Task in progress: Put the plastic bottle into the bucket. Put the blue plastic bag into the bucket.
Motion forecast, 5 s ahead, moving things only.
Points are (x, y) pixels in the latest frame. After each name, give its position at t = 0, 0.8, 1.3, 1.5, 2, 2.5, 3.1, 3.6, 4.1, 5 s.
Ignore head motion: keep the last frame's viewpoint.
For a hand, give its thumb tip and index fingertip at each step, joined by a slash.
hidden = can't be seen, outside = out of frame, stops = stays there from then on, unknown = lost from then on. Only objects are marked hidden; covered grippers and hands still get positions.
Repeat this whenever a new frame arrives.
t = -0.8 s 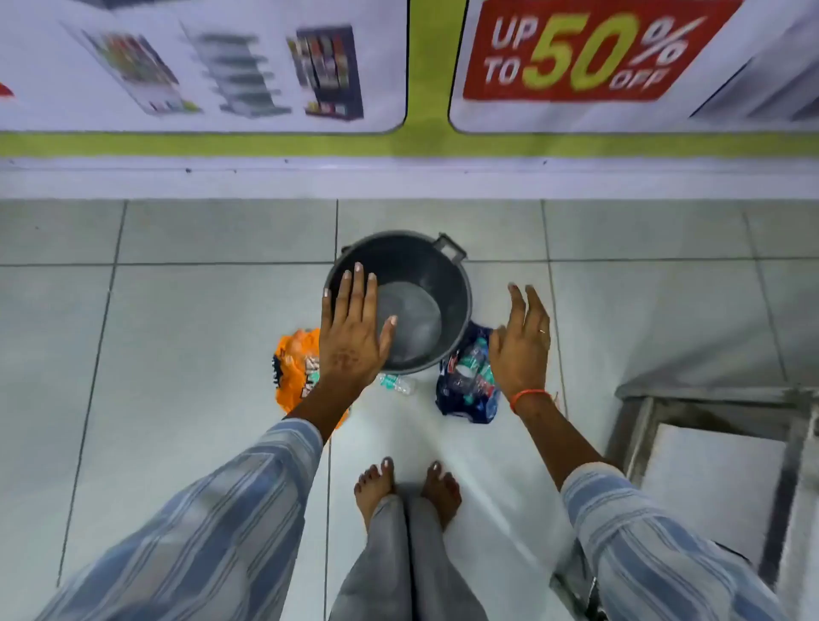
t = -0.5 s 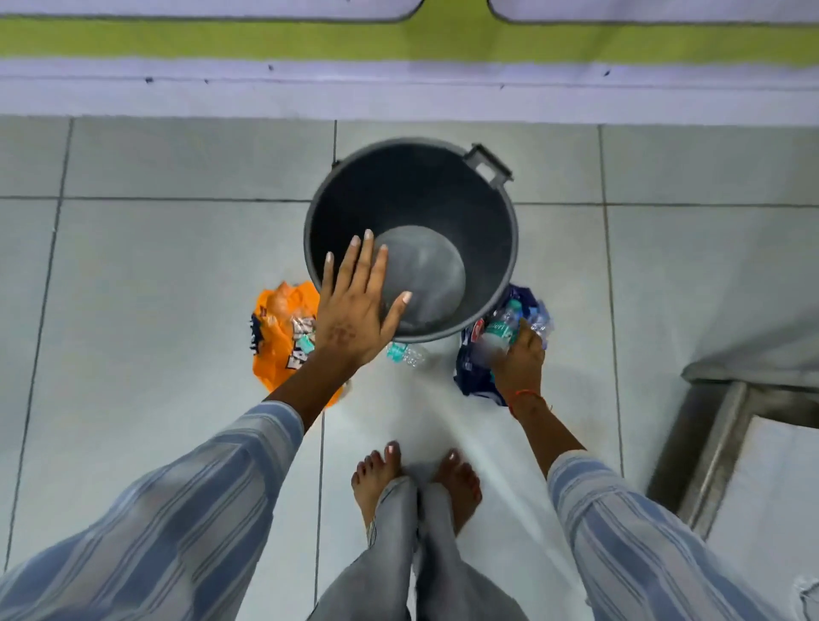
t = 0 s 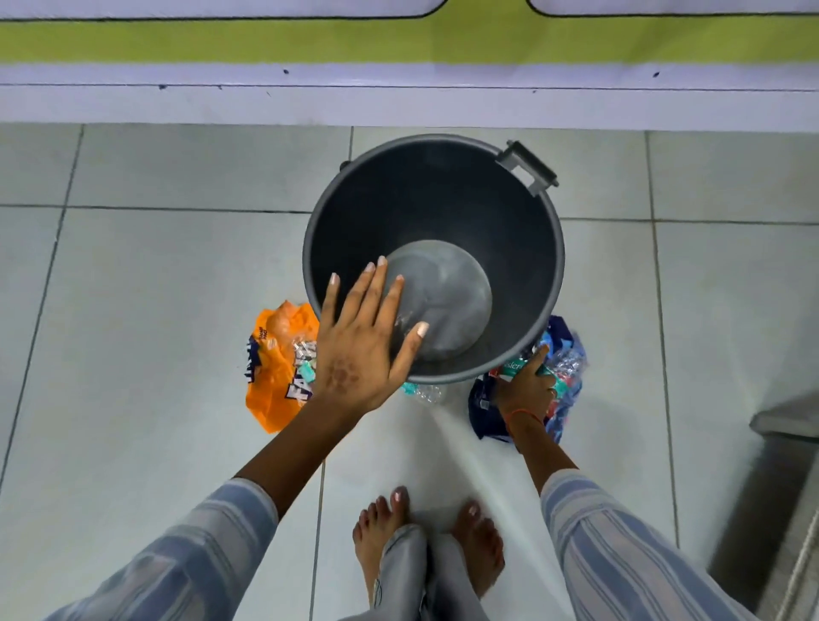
small clear bottle with teal cap: (517, 366) (579, 252) (448, 252) (399, 238) (399, 238) (399, 238) (399, 238) (399, 238) (399, 238) hidden
small clear bottle with teal cap: (563, 375) (563, 375) (563, 375) (563, 375) (554, 379) (549, 364) (445, 262) (433, 297) (433, 297) hidden
blue plastic bag: (527, 387) (527, 387) (527, 387) (527, 387) (527, 387) (527, 387) (527, 387) (540, 369) (549, 377) (442, 250)
left hand: (420, 319)/(394, 275) (420, 311)/(389, 276) (377, 283)/(337, 234) (378, 279)/(336, 232) (374, 277)/(328, 226) (374, 274)/(328, 225) (372, 277)/(330, 229) (372, 270)/(327, 222) (370, 270)/(324, 223) (349, 276)/(322, 226)
right hand: (493, 373)/(547, 349) (547, 302)/(636, 275) (451, 281)/(493, 234) (516, 294)/(535, 268) (516, 380)/(555, 375) (527, 366)/(554, 360) (438, 285)/(446, 255) (502, 379)/(536, 363) (491, 393)/(499, 383) (443, 312)/(437, 307)

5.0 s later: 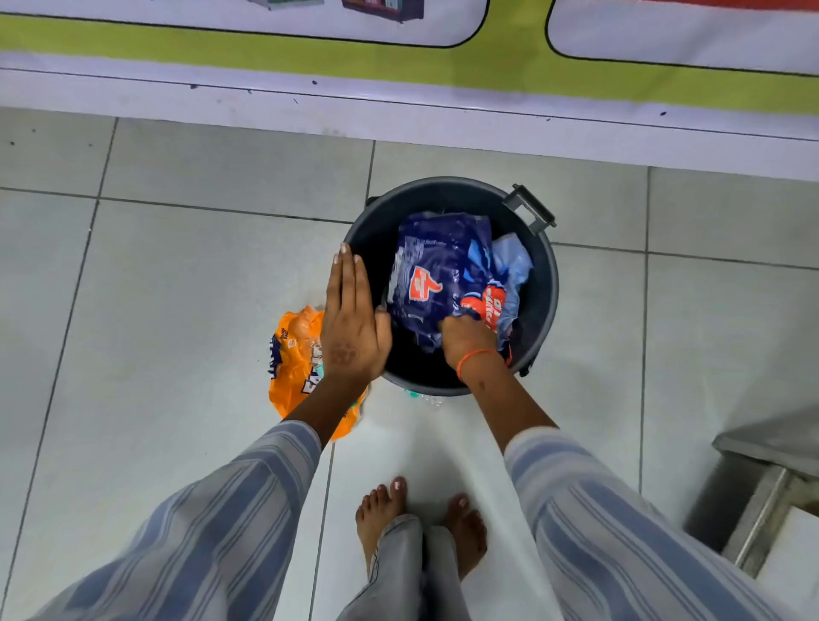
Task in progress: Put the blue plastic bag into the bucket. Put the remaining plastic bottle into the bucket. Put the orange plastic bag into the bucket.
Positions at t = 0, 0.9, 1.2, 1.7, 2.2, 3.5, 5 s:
blue plastic bag: (454, 279) (446, 303) stops
small clear bottle with teal cap: (424, 397) hidden hidden (329, 286) (437, 290) stops
small clear bottle with teal cap: (315, 375) (315, 375) (315, 375) (315, 375) (315, 375) (369, 268) (413, 288)
orange Fanta plastic bag: (305, 371) (305, 371) (305, 371) (305, 371) (305, 371) (305, 371) (286, 336)
right hand: (452, 336)/(446, 328) (484, 342)/(494, 317) (487, 344)/(495, 317) (486, 346)/(497, 326) (470, 336)/(489, 306) (447, 332)/(474, 301) (492, 300)/(540, 261)

